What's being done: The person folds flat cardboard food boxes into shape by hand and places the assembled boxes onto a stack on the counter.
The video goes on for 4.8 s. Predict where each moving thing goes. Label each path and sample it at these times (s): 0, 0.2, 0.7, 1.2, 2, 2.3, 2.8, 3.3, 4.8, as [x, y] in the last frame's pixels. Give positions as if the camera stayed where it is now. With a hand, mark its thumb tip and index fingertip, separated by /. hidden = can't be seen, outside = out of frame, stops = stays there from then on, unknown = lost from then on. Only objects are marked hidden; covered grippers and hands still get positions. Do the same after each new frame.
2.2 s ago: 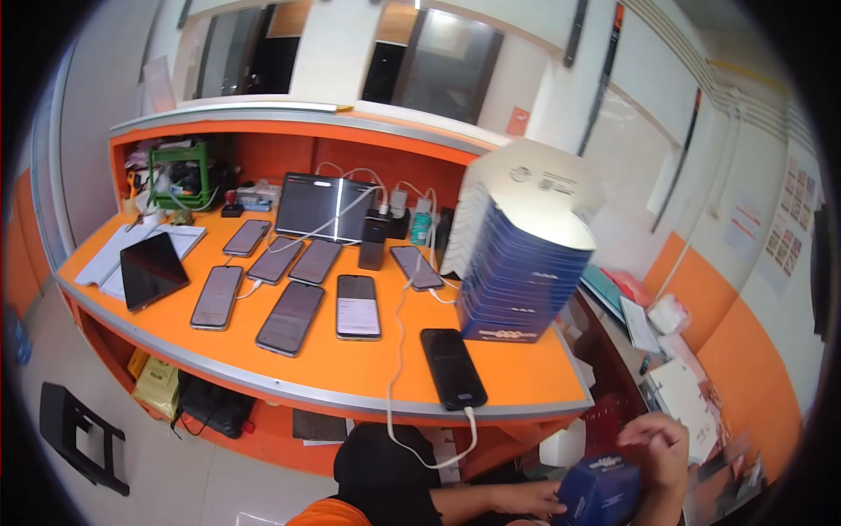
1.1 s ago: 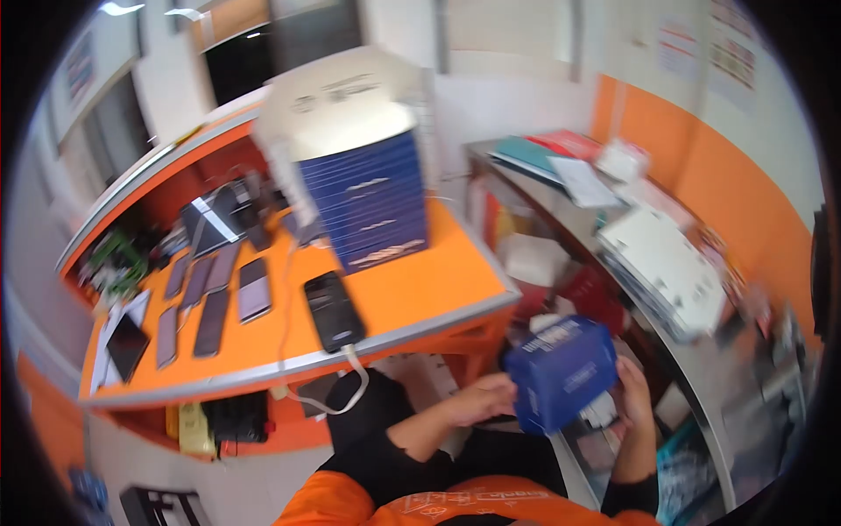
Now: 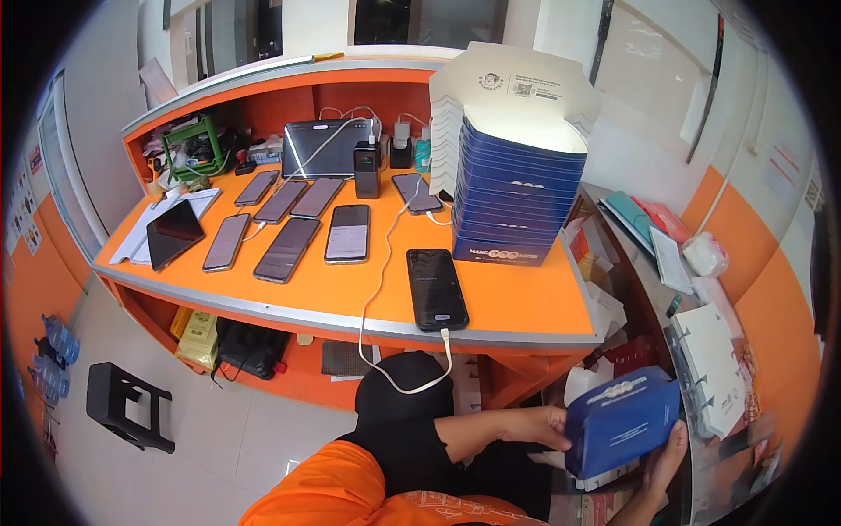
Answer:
blue cardboard food box: [623, 423] [616, 430] [558, 454] [560, 441] [569, 437] [570, 436] [554, 443] stops
left hand: [566, 446]/[584, 440] [547, 410]/[560, 393] [562, 458]/[564, 450] [569, 443]/[568, 443] [570, 445]/[577, 452] [570, 445]/[576, 453] [563, 448]/[569, 456] [562, 447]/[570, 450] [573, 445]/[575, 445]
right hand: [680, 423]/[668, 421] [678, 430]/[673, 434] [581, 452]/[585, 444] [595, 429]/[599, 408] [589, 437]/[604, 424] [594, 434]/[609, 424] [574, 446]/[587, 432] [583, 443]/[590, 431] [591, 438]/[594, 430]

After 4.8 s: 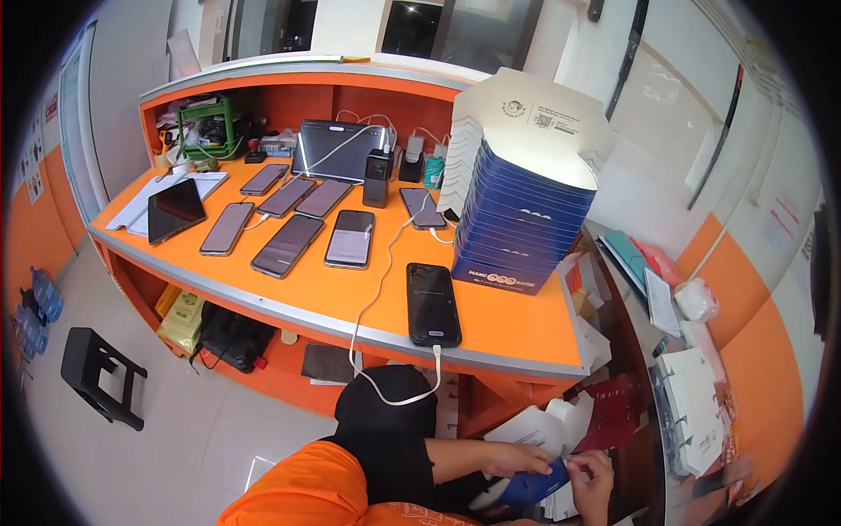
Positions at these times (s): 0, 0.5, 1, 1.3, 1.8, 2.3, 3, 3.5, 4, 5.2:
blue cardboard food box: [532, 473] [535, 452] [543, 434] [543, 435] [515, 448] [545, 460] [562, 305] [553, 307] stops
left hand: [550, 472]/[552, 473] [547, 439]/[552, 431] [547, 443]/[549, 429] [541, 453]/[548, 439] [539, 473]/[541, 461] [538, 508]/[563, 484] [528, 491]/[555, 489] [523, 486]/[549, 478] [522, 487]/[546, 479] [517, 489]/[540, 480]
right hand: [569, 467]/[572, 459] [558, 485]/[563, 476] [553, 468]/[557, 451] [546, 464]/[557, 450] [546, 466]/[558, 450] [592, 469]/[595, 456] [600, 329]/[595, 344] [677, 402]/[699, 395] [672, 416]/[686, 417] [676, 407]/[682, 407]

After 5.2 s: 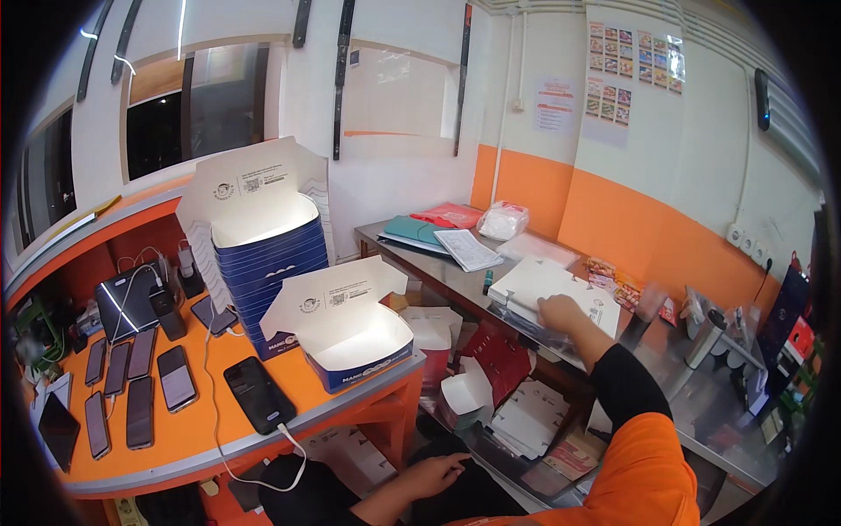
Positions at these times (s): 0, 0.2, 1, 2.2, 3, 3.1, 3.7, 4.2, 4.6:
bunch of flat cardboard box blanks: [557, 295] [550, 257] [501, 392] [350, 504] [328, 511] [323, 508] [302, 509] outside outside
left hand: [458, 474]/[470, 454] [455, 474]/[466, 453] [435, 466]/[418, 415] outside outside outside outside outside outside
right hand: [538, 315]/[545, 310] [569, 266]/[574, 271] [616, 375]/[591, 369] outside/[394, 521] outside outside outside/[328, 503] outside outside

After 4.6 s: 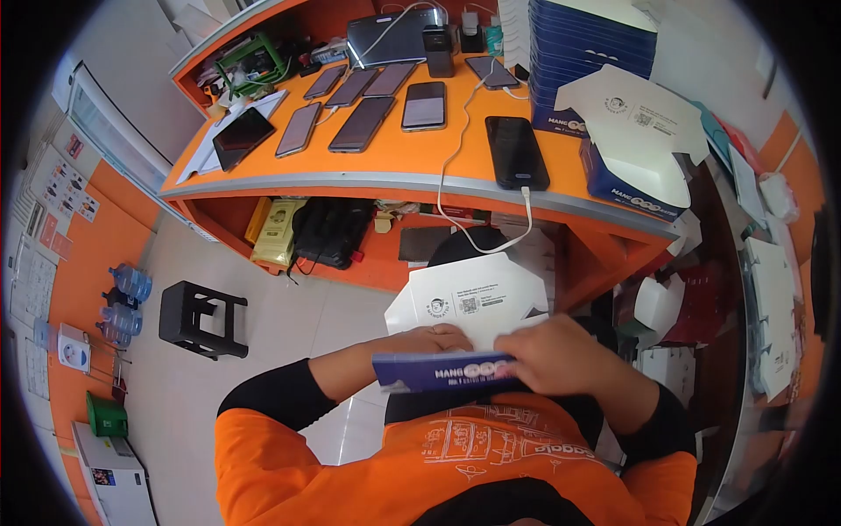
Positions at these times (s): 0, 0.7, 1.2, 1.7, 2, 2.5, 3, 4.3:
bunch of flat cardboard box blanks: [465, 335] [464, 313] [462, 310] [455, 365] [467, 366] [461, 346] [461, 316] [488, 356]
left hand: [450, 383]/[477, 363] [433, 326]/[442, 297] [482, 337]/[494, 300] [438, 350]/[455, 307] [458, 350]/[461, 282] [463, 343]/[457, 288] [478, 317]/[463, 285] [423, 382]/[448, 361]
right hand: [502, 372]/[509, 358] [477, 294]/[477, 273] [470, 279]/[469, 262] [492, 434]/[532, 424] [510, 425]/[528, 426] [496, 372]/[532, 364] [462, 280]/[491, 258] [589, 347]/[593, 318]

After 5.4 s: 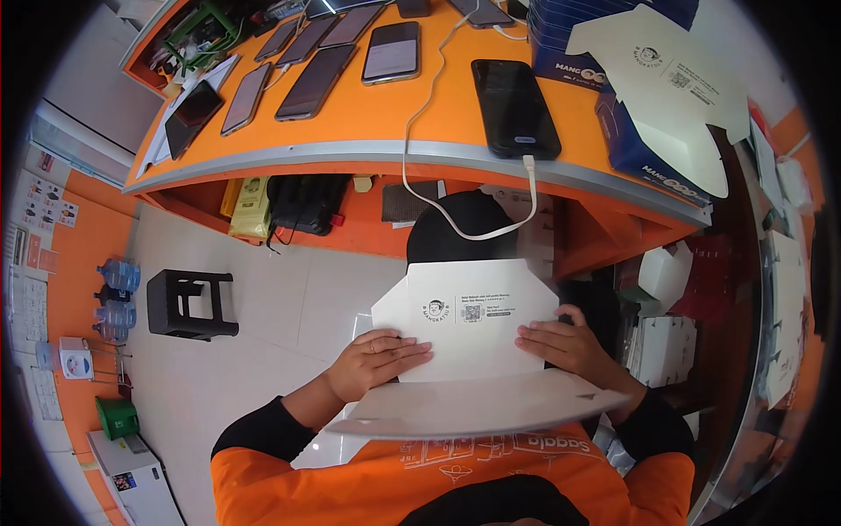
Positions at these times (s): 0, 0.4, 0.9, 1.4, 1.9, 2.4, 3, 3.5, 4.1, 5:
bunch of flat cardboard box blanks: [470, 352] [451, 303] [450, 287] [456, 297] [483, 396] [443, 323] [400, 294] [360, 300] [370, 286] [370, 281]
left hand: [405, 375]/[426, 354] [402, 381]/[403, 349] [402, 341]/[369, 305] [377, 363]/[377, 326] [389, 354]/[389, 348] [320, 330]/[366, 308] [314, 332]/[295, 303] [305, 347]/[259, 329] [343, 337]/[295, 312] [377, 374]/[374, 356]
right hand: [537, 362]/[523, 341] [521, 360]/[524, 328] [505, 327]/[541, 291] [542, 350]/[537, 324] [572, 478]/[563, 469] [469, 422]/[432, 393] [485, 371]/[469, 344] [450, 337]/[426, 328] [445, 351]/[423, 318] [423, 343]/[418, 333]

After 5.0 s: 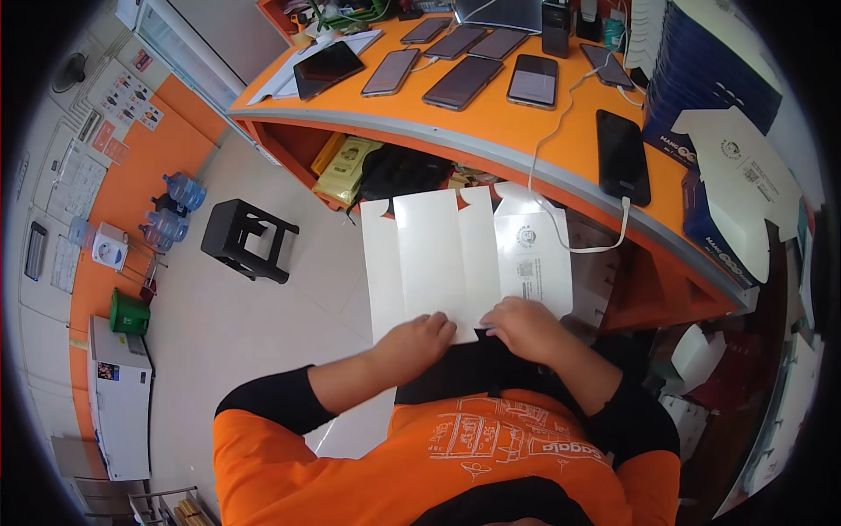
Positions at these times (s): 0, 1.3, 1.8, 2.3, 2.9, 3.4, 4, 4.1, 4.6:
bunch of flat cardboard box blanks: [463, 266] [486, 258] [497, 267] [534, 292] [528, 289] [540, 289] [526, 294] [525, 294] [480, 279]
left hand: [438, 349]/[441, 333] [395, 338]/[402, 319] [415, 304]/[415, 304] [453, 337]/[453, 328] [414, 339]/[424, 329] [433, 314]/[426, 309] [428, 292]/[435, 297] [430, 284]/[438, 291] [386, 280]/[399, 276]
right hand: [489, 335]/[487, 325] [496, 334]/[484, 322] [501, 336]/[493, 331] [458, 349]/[469, 328] [441, 351]/[442, 343] [445, 321]/[450, 287] [437, 335]/[441, 291] [433, 338]/[440, 292] [514, 375]/[513, 338]

